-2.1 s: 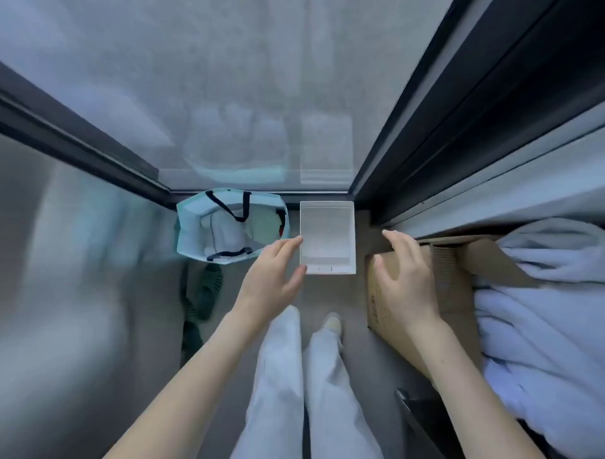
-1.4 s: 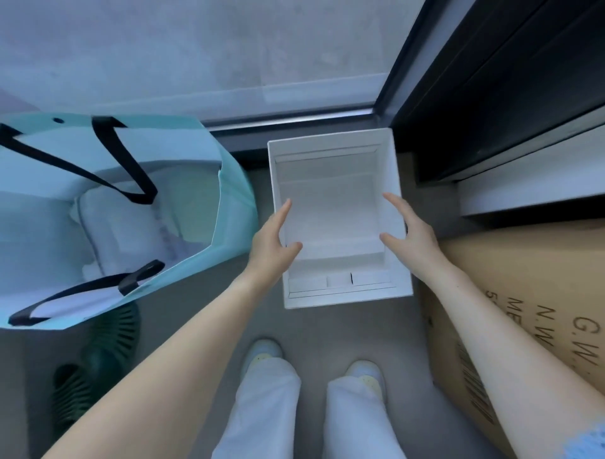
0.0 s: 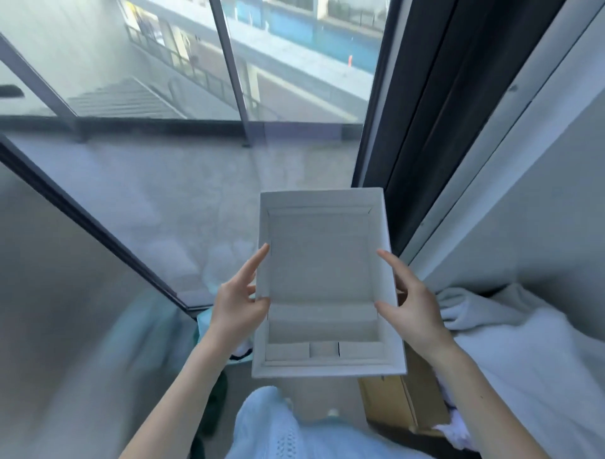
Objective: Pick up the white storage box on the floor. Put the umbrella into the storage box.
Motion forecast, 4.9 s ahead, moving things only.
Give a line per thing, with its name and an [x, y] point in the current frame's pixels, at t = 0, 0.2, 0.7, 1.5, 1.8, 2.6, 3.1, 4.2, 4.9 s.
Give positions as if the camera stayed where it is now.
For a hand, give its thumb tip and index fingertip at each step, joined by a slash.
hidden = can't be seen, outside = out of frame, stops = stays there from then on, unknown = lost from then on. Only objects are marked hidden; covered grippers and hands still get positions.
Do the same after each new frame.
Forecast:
white storage box: [325, 282] [332, 291] [358, 354] outside hidden hidden hidden outside outside
left hand: [260, 299]/[268, 243] [264, 311]/[275, 251] [273, 341]/[307, 285] outside unknown
right hand: [379, 304]/[376, 251] [384, 311]/[381, 256] [430, 398]/[449, 336] unknown

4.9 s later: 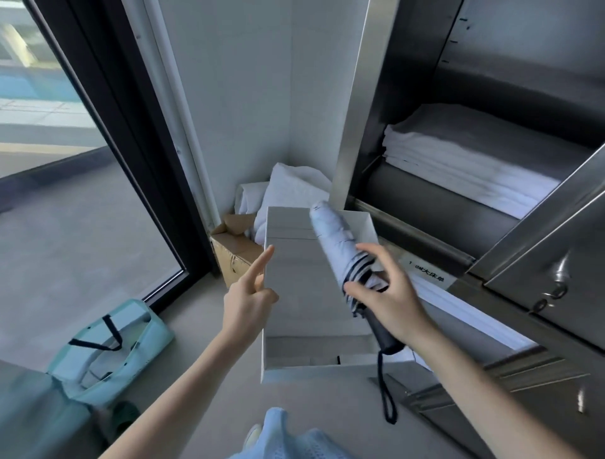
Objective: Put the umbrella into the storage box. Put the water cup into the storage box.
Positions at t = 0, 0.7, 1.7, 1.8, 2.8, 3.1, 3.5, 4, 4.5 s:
white storage box: [321, 295] [322, 288] [402, 255] [419, 245] [473, 200] [472, 190] [459, 199] [433, 237] [412, 273]
folded grey umbrella: [352, 273] [283, 287] [414, 165] stops
cream water bottle with blue lid: outside outside outside outside outside outside outside [465, 167] [411, 228]
left hand: [272, 294]/[275, 244] [259, 289]/[265, 235] [315, 226]/[334, 164] [327, 210]/[349, 148] [378, 155]/[401, 90] [382, 144]/[400, 80] [373, 150]/[395, 90] [351, 197]/[377, 145] [343, 244]/[362, 198]
right hand: [350, 286]/[355, 252] [266, 301]/[284, 262] [398, 169]/[402, 147] [420, 146]/[425, 127] outside outside outside [442, 198]/[474, 128] [391, 242]/[415, 199]

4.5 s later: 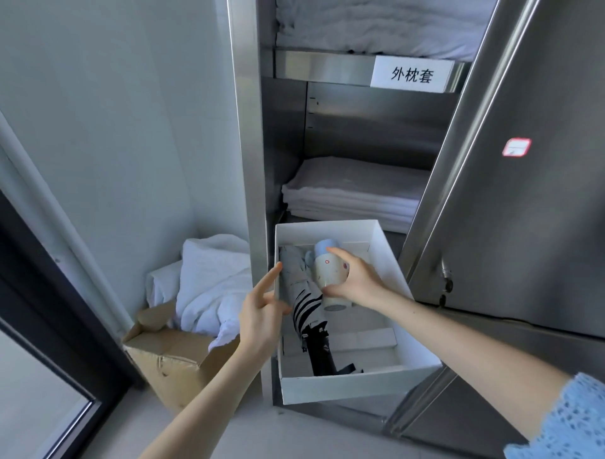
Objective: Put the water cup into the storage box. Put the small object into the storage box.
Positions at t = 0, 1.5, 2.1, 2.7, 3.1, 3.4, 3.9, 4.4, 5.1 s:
white storage box: [346, 314] [338, 426] outside hidden hidden hidden hidden hidden hidden
left hand: [278, 310]/[282, 261] [270, 375]/[308, 331] outside unknown
right hand: [320, 290]/[326, 246] outside/[404, 421] unknown

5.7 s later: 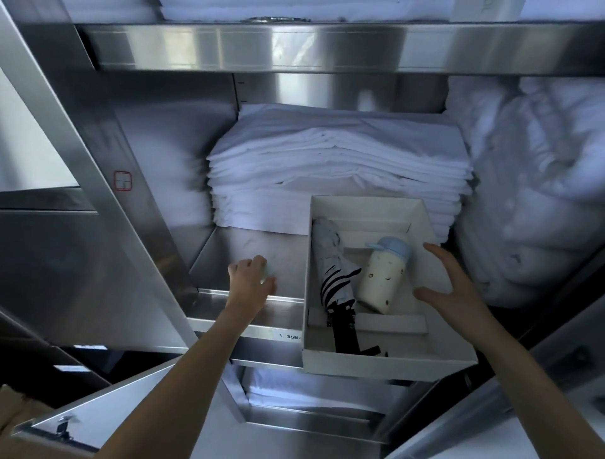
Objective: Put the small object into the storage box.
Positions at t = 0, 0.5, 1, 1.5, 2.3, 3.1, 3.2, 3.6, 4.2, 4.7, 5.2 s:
white storage box: [378, 287] [376, 290] [374, 292] [374, 289] [377, 291] [375, 274] [376, 272] [375, 273] [376, 304] [373, 296] [374, 294]
small mint green case: [259, 274] [373, 264] [398, 341] stops
white charger plug: [487, 9] [487, 9] [487, 9] [487, 9] [487, 9] outside outside outside [413, 226] [380, 289] [378, 290]
left hand: [276, 276]/[264, 268] [381, 281]/[377, 252] [392, 329]/[396, 288] [325, 274]/[317, 239] [323, 269]/[318, 238] outside outside outside [420, 250]/[428, 209] [382, 314]/[389, 277] [384, 310]/[392, 265]
right hand: [414, 291]/[422, 245] [417, 288]/[425, 245] [421, 286]/[427, 247] [416, 280]/[422, 246] [417, 278]/[418, 245] [409, 271]/[415, 244] [413, 270]/[414, 243] [411, 268]/[414, 246] [428, 294]/[427, 259] [429, 300]/[422, 260] [428, 299]/[421, 260]

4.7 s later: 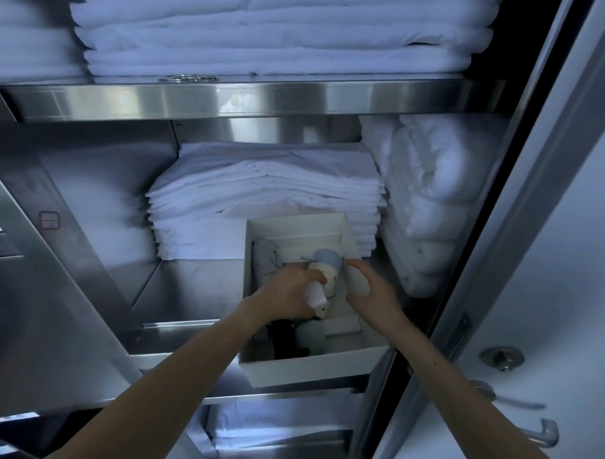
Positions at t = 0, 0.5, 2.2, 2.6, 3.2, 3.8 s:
silver bracelet: [188, 78] [188, 78] hidden hidden [288, 263] [302, 288]

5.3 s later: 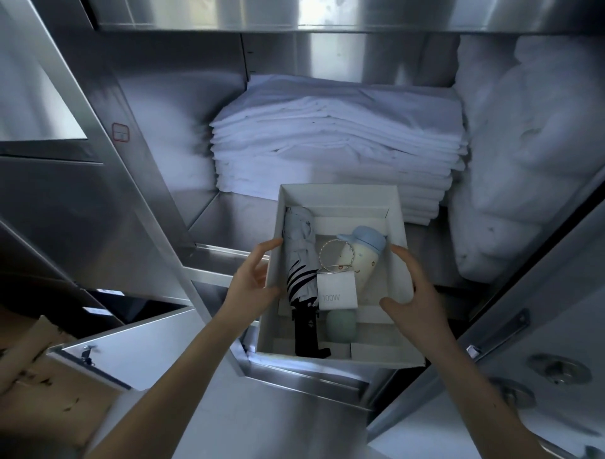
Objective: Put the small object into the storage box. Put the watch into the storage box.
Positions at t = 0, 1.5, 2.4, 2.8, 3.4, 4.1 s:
white storage box: [340, 276] outside outside outside outside outside
left hand: [277, 294]/[281, 246] outside outside outside outside outside
right hand: [386, 301]/[389, 247] outside outside outside outside outside

